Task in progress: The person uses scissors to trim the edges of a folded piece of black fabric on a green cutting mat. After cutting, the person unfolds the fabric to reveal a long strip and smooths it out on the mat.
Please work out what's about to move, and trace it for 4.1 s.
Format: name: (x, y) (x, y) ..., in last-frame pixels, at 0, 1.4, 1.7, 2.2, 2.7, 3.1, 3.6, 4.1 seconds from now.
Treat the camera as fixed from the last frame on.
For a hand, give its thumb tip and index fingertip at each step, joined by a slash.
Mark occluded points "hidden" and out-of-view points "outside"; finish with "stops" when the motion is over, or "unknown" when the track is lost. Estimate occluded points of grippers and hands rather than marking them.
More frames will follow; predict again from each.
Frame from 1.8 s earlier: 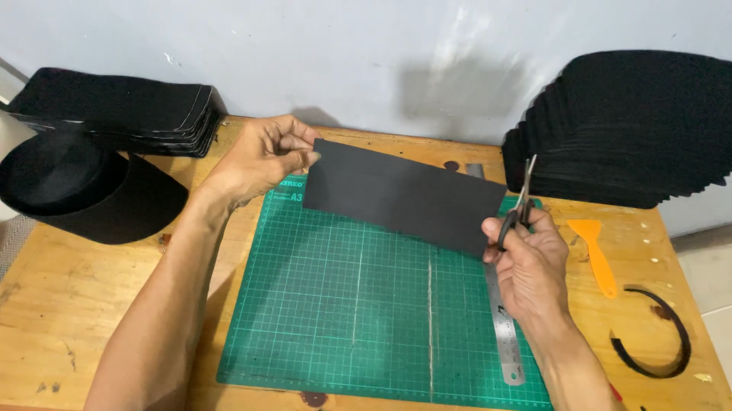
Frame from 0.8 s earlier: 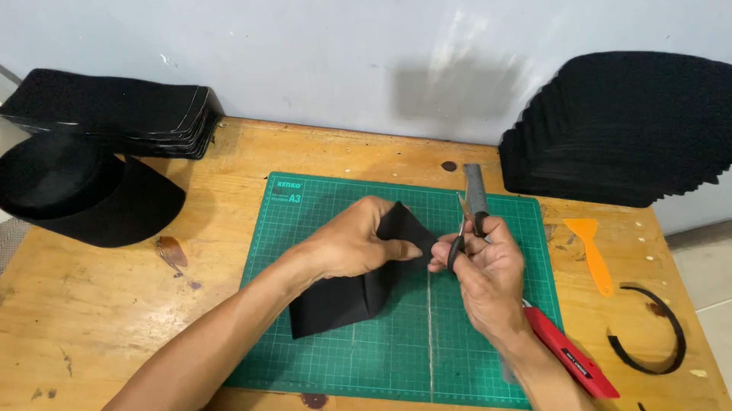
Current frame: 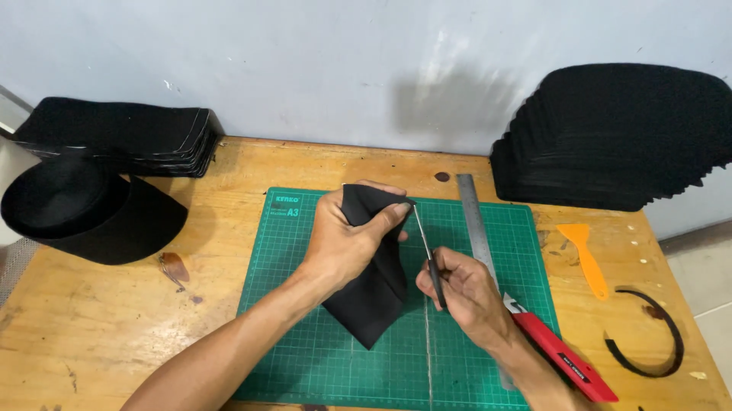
black fabric strip: (377, 274) (380, 263) (384, 264) (397, 264) (402, 267) (408, 265) (393, 270) (383, 259)
black-handled scissors: (430, 258) (442, 250) (441, 250) (435, 251) (427, 250) (449, 246) (456, 242) (435, 255)
left hand: (406, 205)/(402, 202) (392, 198)/(368, 194) (393, 200)/(370, 198) (403, 207)/(367, 201) (409, 214)/(379, 207) (414, 220)/(395, 206) (414, 227)/(408, 220) (400, 204)/(383, 193)
right hand: (425, 276)/(430, 292) (426, 265)/(427, 274) (427, 266)/(427, 275) (427, 266)/(425, 273) (417, 273)/(405, 270) (438, 261)/(429, 262) (447, 258)/(452, 280) (463, 262)/(441, 292)

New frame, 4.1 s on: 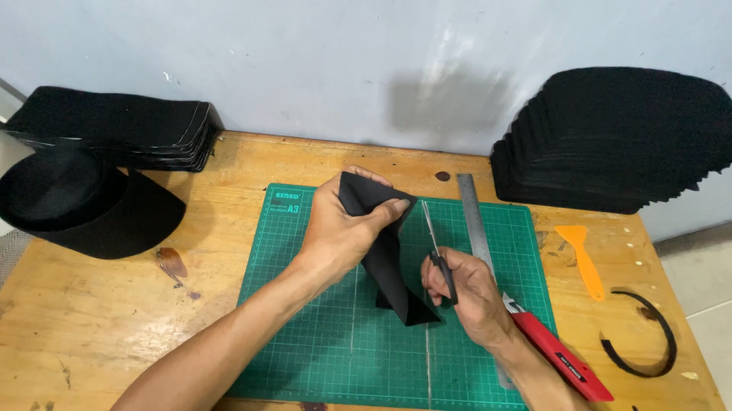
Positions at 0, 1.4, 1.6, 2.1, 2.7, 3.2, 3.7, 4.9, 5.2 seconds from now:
black fabric strip: (385, 257) (398, 267) (406, 272) (406, 273) (406, 275) (406, 275) (397, 275) (370, 274) (372, 275)
black-handled scissors: (437, 253) (434, 259) (437, 259) (435, 261) (435, 263) (436, 264) (434, 264) (427, 270) (428, 271)
left hand: (403, 201)/(386, 191) (419, 216)/(401, 206) (423, 221)/(405, 215) (423, 220)/(403, 215) (424, 221)/(407, 217) (426, 225)/(410, 217) (425, 226)/(410, 217) (412, 230)/(397, 219) (415, 231)/(400, 222)
right hand: (467, 261)/(442, 290) (425, 276)/(423, 286) (426, 281)/(417, 280) (424, 278)/(420, 287) (422, 282)/(413, 287) (426, 285)/(425, 292) (427, 287)/(421, 292) (415, 286)/(422, 301) (418, 290)/(422, 302)

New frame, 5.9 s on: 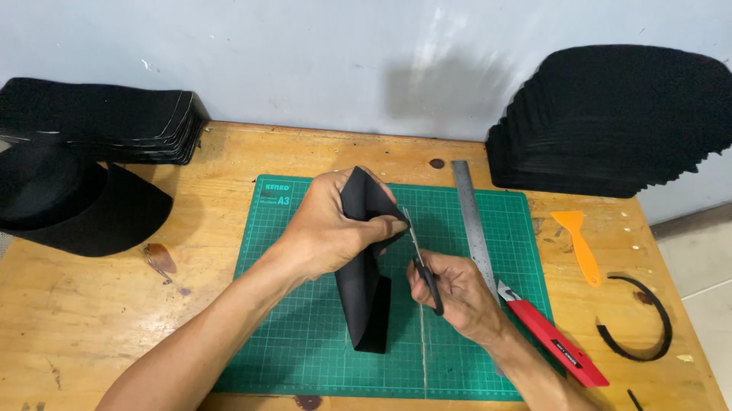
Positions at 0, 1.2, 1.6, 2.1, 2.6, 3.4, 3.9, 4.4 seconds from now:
black fabric strip: (360, 268) (351, 265) (348, 260) (367, 259) (382, 266) stops
black-handled scissors: (420, 261) (423, 254) (438, 246) (432, 247) (427, 251) stops
left hand: (403, 223)/(389, 210) (397, 222)/(381, 208) (388, 208)/(375, 201) (403, 197)/(380, 188) (409, 206)/(377, 204) stops
right hand: (409, 279)/(415, 293) (419, 272)/(417, 289) (432, 266)/(426, 280) (421, 262)/(422, 278) (418, 271)/(422, 284) stops

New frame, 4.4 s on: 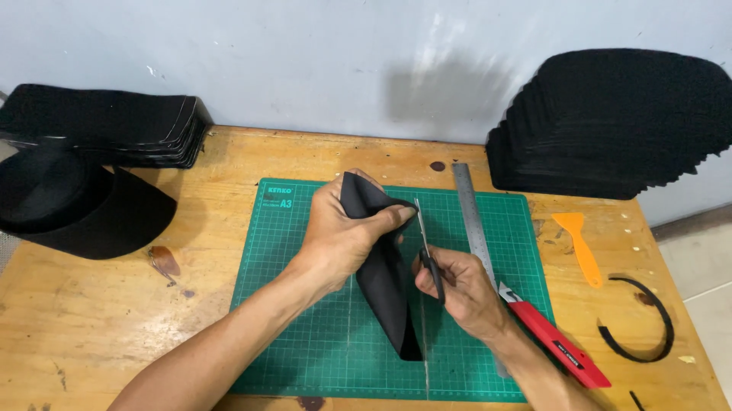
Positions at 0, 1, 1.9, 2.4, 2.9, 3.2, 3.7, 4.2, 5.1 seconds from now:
black fabric strip: (384, 268) (383, 259) (378, 265) (372, 278) (355, 274) (358, 275) (358, 276) (358, 272) (369, 295)
black-handled scissors: (428, 252) (494, 218) (446, 234) (429, 246) (430, 252) stops
left hand: (413, 209)/(379, 208) (393, 198)/(381, 188) (398, 205)/(386, 215) (406, 211)/(406, 216) (397, 207)/(398, 219) (398, 210)/(402, 222) (398, 210)/(403, 228) (397, 207)/(402, 225) (418, 219)/(418, 231)
right hand: (416, 270)/(421, 286) (514, 236)/(451, 246) (422, 255)/(445, 224) (412, 270)/(418, 246) (417, 273)/(423, 278) (410, 274)/(422, 284) (418, 264)/(425, 290) (420, 263)/(421, 287) (417, 272)/(411, 280)

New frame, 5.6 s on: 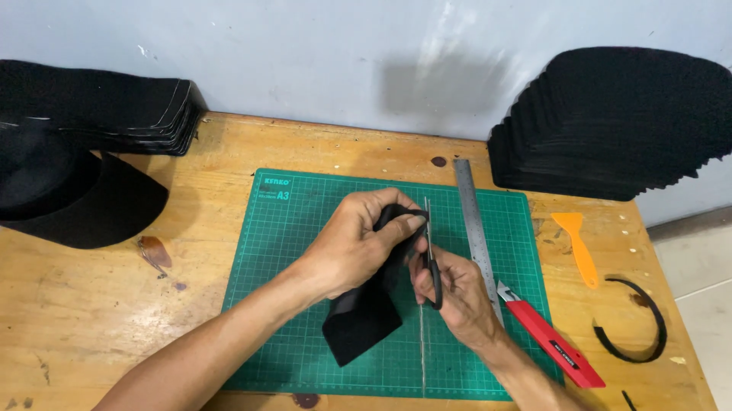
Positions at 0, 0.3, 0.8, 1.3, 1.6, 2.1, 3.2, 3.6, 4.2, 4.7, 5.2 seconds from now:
black fabric strip: (368, 291) (363, 289) (350, 286) (336, 284) (333, 282) (327, 281) (335, 276) (334, 278) (334, 278) (334, 278) (329, 275)
left hand: (423, 218)/(425, 227) (420, 218)/(421, 228) (416, 218)/(416, 231) (408, 222)/(410, 234) (407, 224)/(406, 235) (404, 228)/(400, 240) (399, 216)/(403, 217) (404, 226)/(409, 230) (399, 228)/(406, 232) (398, 227)/(406, 232) (393, 225)/(401, 230)
right hand: (419, 274)/(407, 269) (416, 275)/(408, 277) (430, 277)/(423, 296) (411, 281)/(412, 293) (413, 281)/(415, 294) (414, 290)/(414, 298) (433, 268)/(434, 285) (415, 281)/(423, 295) (410, 279)/(423, 294) (407, 280)/(427, 300) (409, 275)/(430, 295)

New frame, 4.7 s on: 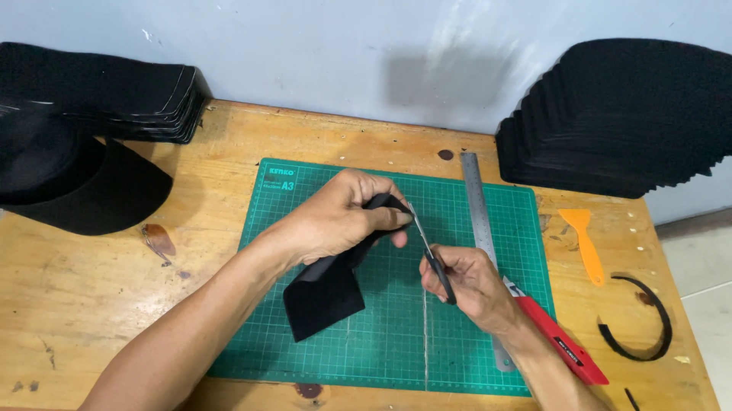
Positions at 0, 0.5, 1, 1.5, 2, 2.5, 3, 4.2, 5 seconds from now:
black fabric strip: (339, 269) (333, 266) (358, 256) (380, 265) (377, 284) (399, 264) (360, 261) (349, 250) (348, 251)
black-handled scissors: (431, 253) (433, 251) (517, 212) (466, 230) (481, 226) (478, 229) (455, 240) (425, 257) (423, 257)
left hand: (404, 219)/(412, 224) (399, 217)/(407, 222) (406, 198)/(400, 183) (419, 210)/(424, 179) (425, 242)/(414, 199) (431, 254)/(437, 240) (415, 218)/(412, 223) (399, 221)/(397, 224) (397, 221)/(395, 224)
right hand: (412, 273)/(432, 293) (414, 268)/(434, 288) (536, 220)/(469, 230) (437, 253)/(462, 225) (450, 244)/(475, 220) (446, 245)/(473, 223) (439, 259)/(437, 261) (422, 285)/(421, 292) (415, 283)/(420, 291)

